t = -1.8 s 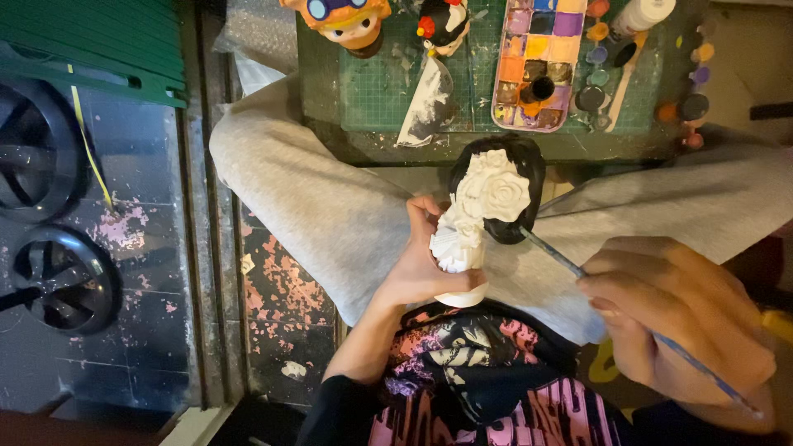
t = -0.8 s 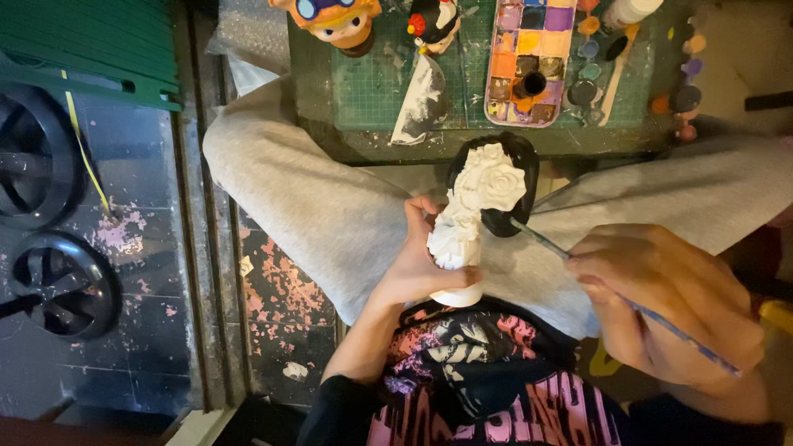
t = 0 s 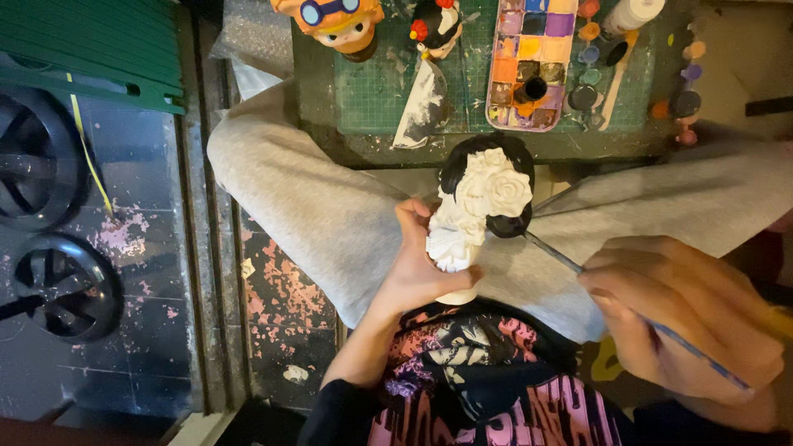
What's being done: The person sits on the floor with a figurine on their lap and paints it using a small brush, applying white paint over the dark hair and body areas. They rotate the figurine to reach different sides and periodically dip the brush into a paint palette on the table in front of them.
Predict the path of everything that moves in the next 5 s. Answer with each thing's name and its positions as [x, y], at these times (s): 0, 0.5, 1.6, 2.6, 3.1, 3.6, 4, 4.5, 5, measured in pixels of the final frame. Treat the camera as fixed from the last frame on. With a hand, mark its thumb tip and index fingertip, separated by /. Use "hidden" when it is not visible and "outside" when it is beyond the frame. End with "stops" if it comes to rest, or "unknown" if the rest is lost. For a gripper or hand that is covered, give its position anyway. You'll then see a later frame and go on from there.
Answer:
white bust figurine with black hair: [476, 213] [473, 208] [474, 223] [473, 227] [476, 234] [477, 234] [477, 234] [475, 235] [480, 207]
thin blue paintbrush: [634, 310] [621, 305] [646, 314] [647, 288] [633, 291] [636, 284] [645, 296] [652, 285] [660, 264]
left hand: [477, 268]/[431, 214] [476, 262]/[426, 217] [465, 284]/[444, 207] [455, 288]/[448, 194] [450, 298]/[490, 242] [455, 297]/[488, 241] [459, 300]/[458, 204] [459, 299]/[455, 207] [475, 270]/[456, 186]
right hand: [592, 277]/[591, 264] [599, 288]/[606, 276] [604, 297]/[591, 277] [615, 268]/[610, 251] [582, 268]/[596, 249] [602, 243]/[607, 238] [593, 262]/[602, 250] [594, 254]/[597, 245] [690, 283]/[690, 263]

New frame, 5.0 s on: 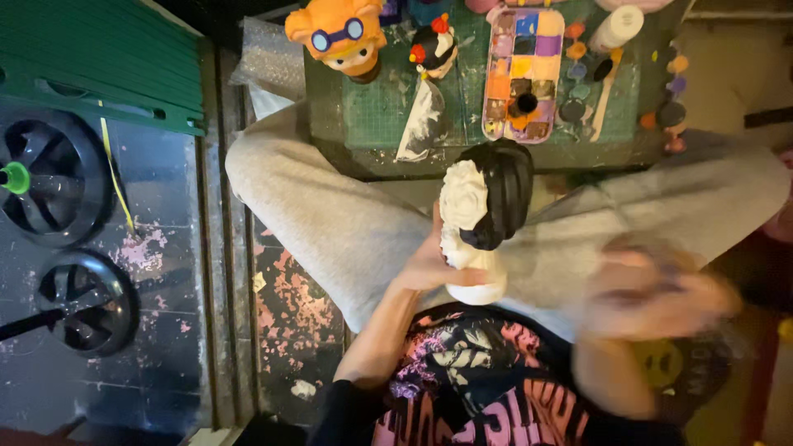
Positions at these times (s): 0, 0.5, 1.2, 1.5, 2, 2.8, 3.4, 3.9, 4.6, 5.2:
thin blue paintbrush: [657, 266] [566, 191] [653, 209] [646, 308] [622, 322] [606, 330] [636, 279] [630, 248] [626, 253] [629, 243]
left hand: [478, 278]/[459, 198] [513, 270]/[509, 216] [496, 244]/[459, 187] [495, 246]/[446, 183] [490, 239]/[444, 180] [486, 236]/[437, 178] [485, 241]/[441, 180] [493, 255]/[454, 186] [498, 277]/[468, 193] [497, 274]/[471, 193]
right hand: [687, 284]/[686, 265] [587, 219]/[570, 195] [688, 250]/[678, 207] [700, 346]/[647, 304] [615, 312]/[601, 291] [586, 317]/[575, 294] [634, 312]/[592, 282] [638, 252]/[616, 239] [615, 247]/[594, 237] [609, 240]/[591, 225]

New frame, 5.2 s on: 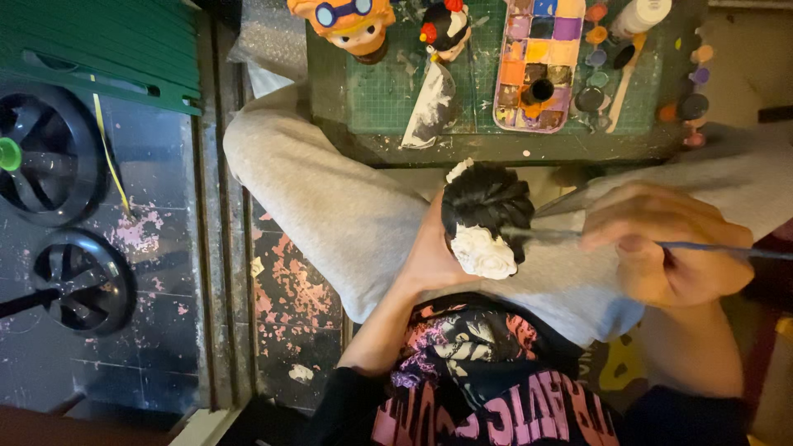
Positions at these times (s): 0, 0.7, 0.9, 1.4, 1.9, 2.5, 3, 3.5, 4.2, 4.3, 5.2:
white bust figurine with black hair: [486, 221] [487, 218] [487, 216] [487, 215] [489, 215] [490, 203] [488, 196] [476, 192] stops
thin blue paintbrush: [647, 243] [654, 238] [656, 251] [656, 245] [644, 238] [663, 241] [722, 161] [617, 100] [592, 108] [593, 108] [581, 126]
left hand: [501, 267]/[478, 183] [503, 266]/[479, 179] [503, 265]/[476, 179] [502, 262]/[478, 175] [499, 263]/[474, 176] [485, 248]/[452, 170] [478, 237]/[441, 179] [474, 224]/[439, 180] [479, 215]/[435, 177] stops
right hand: [626, 239]/[606, 222] [640, 233]/[616, 220] [638, 243]/[614, 225] [662, 243]/[641, 227] [648, 230]/[631, 228] [655, 234]/[645, 229] [717, 150]/[697, 147] [625, 78]/[606, 87] [590, 91]/[580, 93] [591, 89]/[580, 94] [584, 125]/[575, 114]

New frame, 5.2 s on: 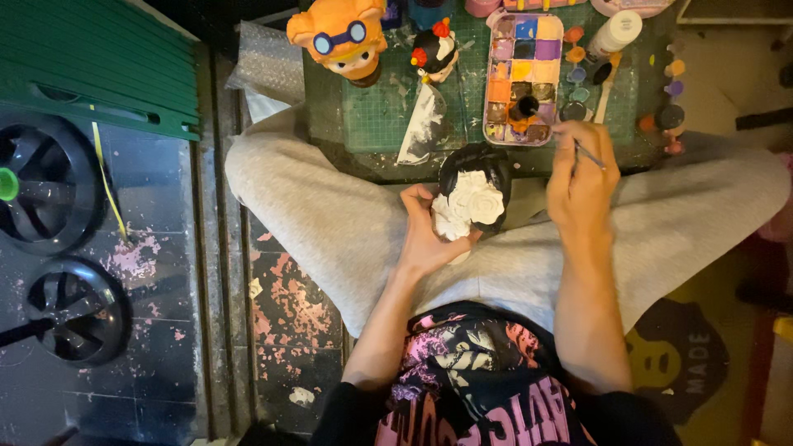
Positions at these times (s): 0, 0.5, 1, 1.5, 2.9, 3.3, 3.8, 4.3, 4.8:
thin blue paintbrush: [567, 139] [562, 135] [595, 156] [642, 154] [665, 135] [657, 152] [595, 108] [581, 99] [654, 116]
left hand: [474, 230]/[431, 194] [474, 230]/[431, 194] [474, 233]/[430, 197] [470, 241]/[431, 202] stops
right hand: [570, 137]/[562, 128] [562, 136]/[553, 126] [589, 149]/[577, 141] [654, 158]/[635, 161] [711, 118]/[684, 130] [696, 138]/[667, 154] [592, 89]/[580, 102] [580, 74]/[566, 86] [683, 91]/[655, 103]

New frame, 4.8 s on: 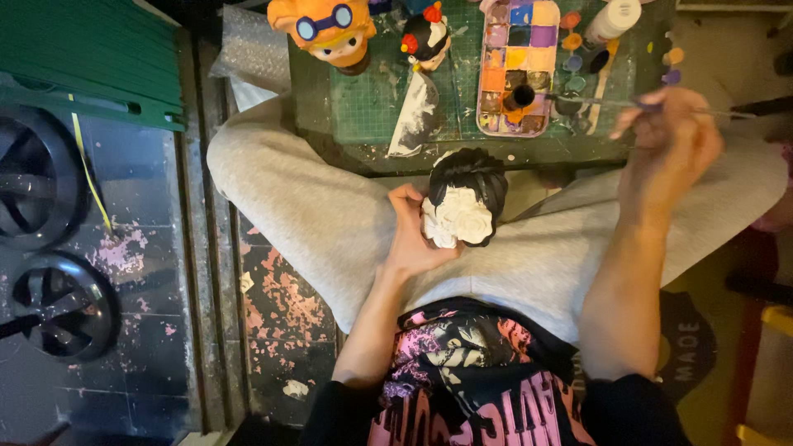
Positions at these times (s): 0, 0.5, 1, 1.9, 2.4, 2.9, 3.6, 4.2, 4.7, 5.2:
white bust figurine with black hair: [462, 202] [476, 215] [479, 223] stops
thin blue paintbrush: [650, 107] [651, 226] [629, 246] [641, 266] [631, 289] [628, 282] [632, 269] [634, 268] [628, 253] [631, 274]
left hand: [462, 239]/[421, 194] [467, 251]/[429, 201] [463, 259]/[430, 206] stops
right hand: [681, 80]/[652, 93] [692, 220]/[663, 218] [640, 247]/[623, 235] [629, 264]/[610, 249] [616, 280]/[602, 265] [616, 272]/[603, 258] [617, 261]/[610, 254] [621, 265]/[611, 254] [594, 262]/[582, 239] [613, 266]/[600, 255]

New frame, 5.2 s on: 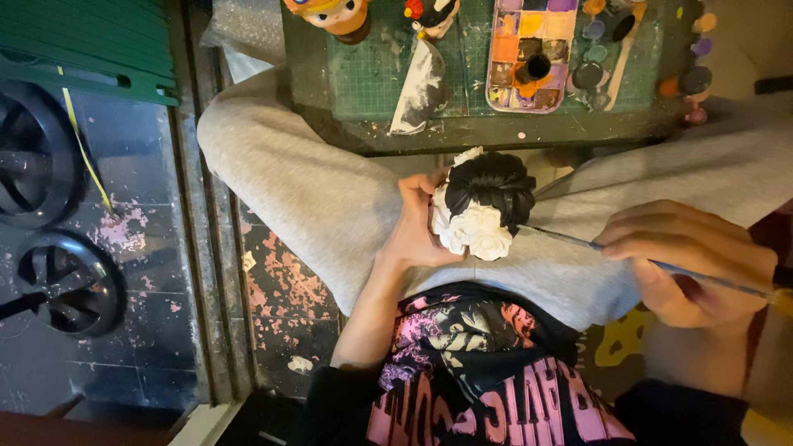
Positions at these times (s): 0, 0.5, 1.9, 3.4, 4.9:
thin blue paintbrush: [644, 260] [639, 269] [687, 281] [684, 287] [678, 295]
left hand: [469, 245]/[432, 186] [468, 246]/[431, 187] [455, 210]/[435, 206] [465, 243]/[491, 266] [482, 263]/[438, 196]
right hand: [626, 251]/[613, 240] [623, 260]/[610, 246] [740, 290]/[713, 287] [733, 291]/[707, 280] [723, 308]/[703, 291]

